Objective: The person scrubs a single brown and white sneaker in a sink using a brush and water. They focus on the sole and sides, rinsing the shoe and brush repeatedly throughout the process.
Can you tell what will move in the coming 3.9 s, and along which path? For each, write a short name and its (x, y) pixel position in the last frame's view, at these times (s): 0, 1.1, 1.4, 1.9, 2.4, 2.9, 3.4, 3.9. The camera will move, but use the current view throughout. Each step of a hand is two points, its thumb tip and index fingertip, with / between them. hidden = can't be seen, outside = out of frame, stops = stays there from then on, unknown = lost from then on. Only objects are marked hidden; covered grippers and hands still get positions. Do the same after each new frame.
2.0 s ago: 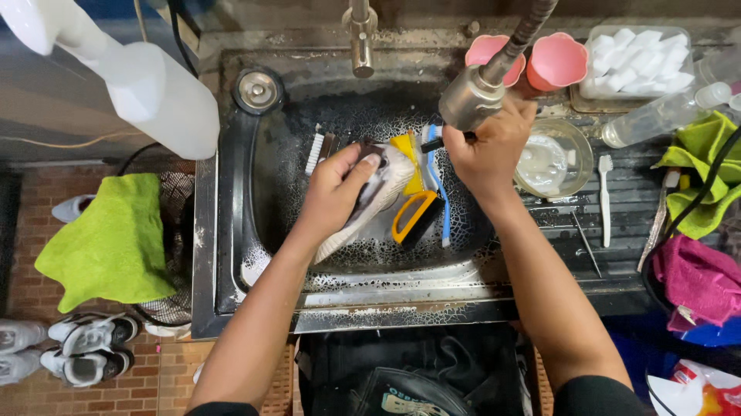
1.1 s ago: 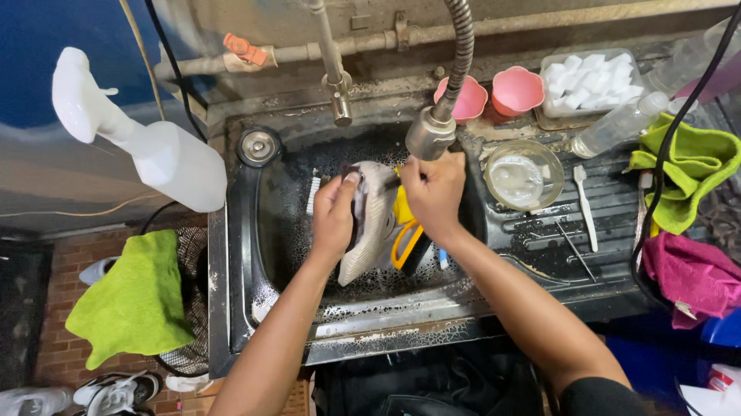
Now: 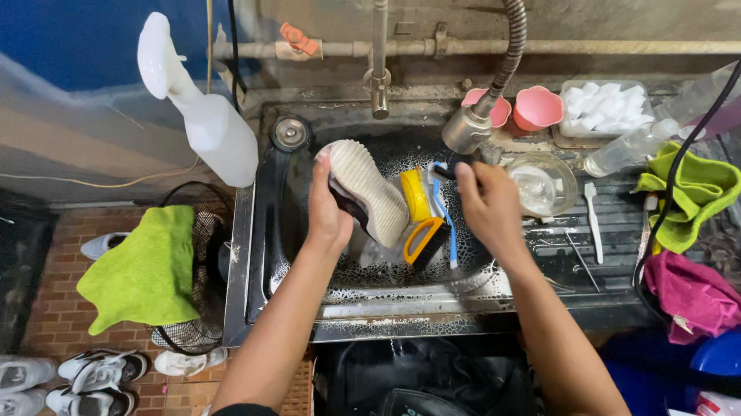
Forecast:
brown and white sneaker: (364, 192) (354, 185) (358, 190) (367, 198) (374, 199) (379, 188) (404, 201) (416, 213)
black toothbrush: (456, 176) (371, 179) (370, 179) (379, 170) (410, 153) (423, 174) (457, 190) (456, 210)
left hand: (324, 159)/(342, 154) (323, 161)/(341, 154) (333, 163)/(350, 160) (344, 163)/(358, 165) (344, 162)/(362, 165) (373, 178)/(384, 189) (398, 200)/(410, 214) (425, 226)/(428, 205)
right hand: (462, 173)/(466, 198) (379, 164)/(385, 197) (382, 162)/(390, 197) (394, 152)/(390, 187) (409, 138)/(408, 174) (436, 159)/(437, 193) (468, 175)/(468, 209) (460, 192)/(474, 227)

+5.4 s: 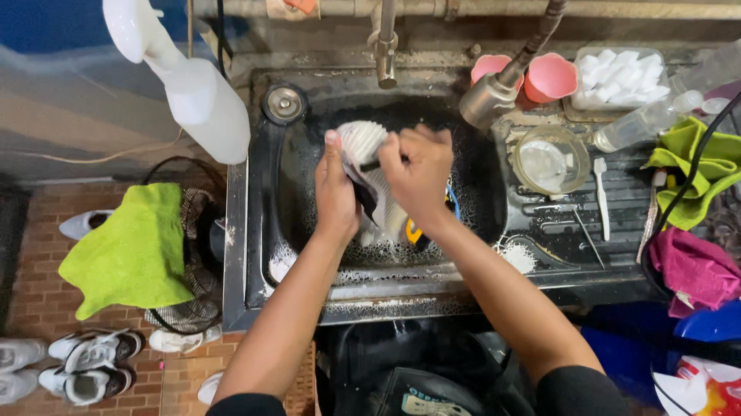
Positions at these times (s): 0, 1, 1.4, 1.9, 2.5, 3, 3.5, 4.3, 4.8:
brown and white sneaker: (370, 176) (371, 174) (375, 176) (372, 176) (365, 169) (363, 168) (365, 173) (346, 154) (347, 154)
black toothbrush: (381, 163) (389, 161) (398, 168) (388, 190) (431, 206) (409, 223) (420, 197) (419, 129) (395, 134)
left hand: (332, 144)/(363, 139) (322, 129)/(348, 130) (325, 134)/(348, 135) (320, 137)/(345, 140) (298, 135)/(324, 128) (305, 136)/(331, 130) (303, 136)/(328, 131) (307, 142)/(337, 137) (324, 163)/(335, 146)
right hand: (389, 141)/(396, 178) (395, 140)/(403, 172) (402, 149)/(418, 179) (391, 167)/(408, 191) (431, 188)/(451, 212) (411, 203)/(427, 230) (428, 179)/(440, 207) (391, 119)/(411, 59) (388, 116)/(384, 71)

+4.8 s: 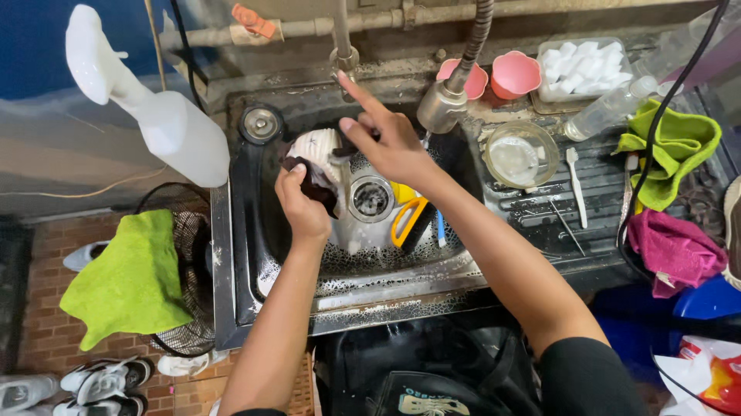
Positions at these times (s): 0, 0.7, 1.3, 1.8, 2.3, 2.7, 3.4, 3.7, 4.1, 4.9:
brown and white sneaker: (320, 169) (373, 159) (414, 142) (391, 129) (406, 137) (403, 152) (325, 148) (322, 148) (323, 159) (340, 167)
black toothbrush: (357, 147) (431, 145) (449, 136) (448, 135) (451, 135) (453, 133) (417, 145) (427, 148) (376, 92) (516, 224)
left hand: (297, 179)/(307, 162) (374, 185)/(379, 164) (418, 160)/(422, 134) (388, 140)/(385, 116) (392, 134)/(391, 117) (371, 150)/(375, 128) (270, 164)/(272, 142) (268, 164)/(271, 143) (288, 153)/(284, 136) (321, 144)/(325, 141)
right hand: (348, 130)/(339, 89) (434, 134)/(437, 168) (460, 124)/(462, 163) (460, 124)/(462, 160) (463, 122)/(463, 158) (464, 121)/(463, 156) (426, 143)/(421, 164) (432, 132)/(429, 159) (358, 74)/(333, 95) (525, 226)/(521, 222)

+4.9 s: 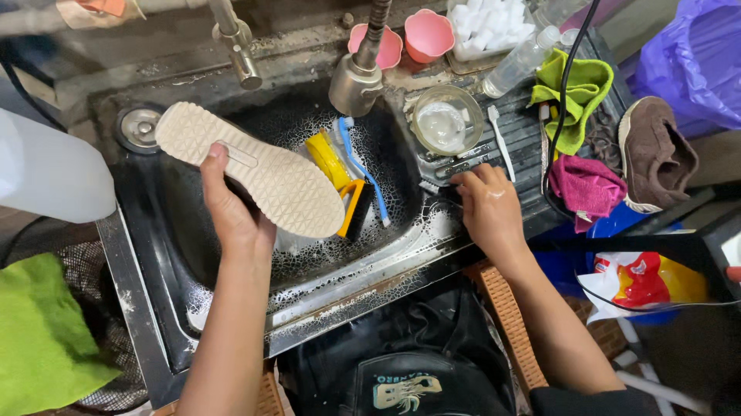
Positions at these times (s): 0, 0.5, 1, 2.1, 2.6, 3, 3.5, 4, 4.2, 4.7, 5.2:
brown and white sneaker: (251, 169) (253, 176) (256, 180) (244, 178) (239, 177) (235, 177) (239, 177) (230, 178) (230, 178) (230, 177) (241, 179)
thin metal pick: hidden (493, 167) (396, 187) (315, 183) (316, 176) (305, 191) (304, 190) (300, 192) (298, 194) (296, 191) (307, 170)
left hand: (219, 147)/(226, 141) (229, 166)/(226, 152) (241, 165)/(235, 161) (233, 158)/(228, 158) (228, 157)/(221, 155) (227, 157)/(216, 155) (229, 158)/(220, 157) (219, 158)/(210, 160) (221, 158)/(210, 158) (227, 159)/(214, 157) (220, 161)/(222, 159)
right hand: (460, 194)/(456, 191) (509, 187)/(510, 180) (370, 200)/(375, 200) (294, 187)/(298, 198) (302, 185)/(301, 194) (292, 200)/(296, 207) (294, 199)/(298, 209) (292, 198)/(295, 204) (292, 199)/(296, 205) (293, 194)/(298, 206) (321, 175)/(320, 177)

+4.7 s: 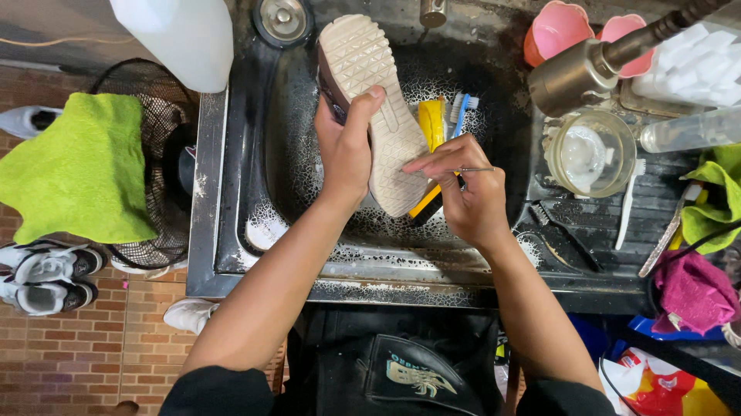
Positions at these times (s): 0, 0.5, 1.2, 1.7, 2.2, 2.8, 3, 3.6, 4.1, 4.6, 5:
brown and white sneaker: (374, 116) (377, 121) (386, 129) (398, 134) (385, 131) (385, 132) (383, 135) (380, 133) (388, 133) stops
black toothbrush: (566, 235) (566, 235) (566, 235) (566, 235) (581, 231) (585, 136) (487, 135) (439, 139) (436, 142) (428, 149) (427, 152)
thin metal pick: (452, 170) (482, 153) (482, 178) (626, 242) (620, 236) stops
left hand: (385, 95)/(367, 85) (369, 92)/(367, 90) (379, 92)/(380, 95) (388, 102)/(393, 106) (383, 94)/(379, 94) (374, 100)/(385, 101) (379, 95)/(368, 86) (374, 90)/(357, 84) (377, 87)/(369, 86) stops
right hand: (431, 166)/(429, 180) (476, 161)/(469, 160) (492, 185)/(480, 183) (631, 273)/(631, 270) (585, 243)/(595, 245) (600, 165)/(592, 140) (469, 121)/(492, 152) (442, 120)/(457, 149) (443, 119)/(455, 155) (429, 130)/(447, 163) (428, 129)/(448, 163)

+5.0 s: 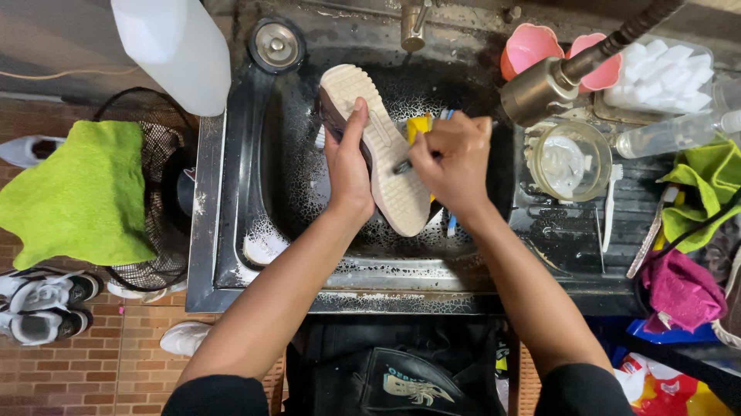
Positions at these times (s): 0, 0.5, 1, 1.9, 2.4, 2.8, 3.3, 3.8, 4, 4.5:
brown and white sneaker: (376, 149) (376, 148) (377, 150) (394, 163) (399, 165) (402, 170) (406, 160) (419, 162) stops
black toothbrush: (415, 163) (428, 150) (423, 149) (434, 152) (451, 144) (435, 163) (464, 150) (485, 140) (497, 128) (509, 124)
left hand: (364, 110)/(355, 104) (360, 107)/(352, 100) (379, 116)/(367, 106) (396, 126)/(385, 113) (387, 120)/(398, 112) (385, 125)/(403, 117) (384, 131)/(396, 110) (410, 138)/(424, 118) (408, 134)/(420, 116) (404, 125)/(418, 112)
right hand: (415, 143)/(436, 174) (437, 131)/(451, 162) (441, 130)/(444, 161) (428, 132)/(440, 165) (440, 124)/(448, 158) (422, 139)/(438, 175) (450, 125)/(448, 166) (468, 117)/(468, 160) (483, 112)/(471, 147) (495, 100)/(490, 138)

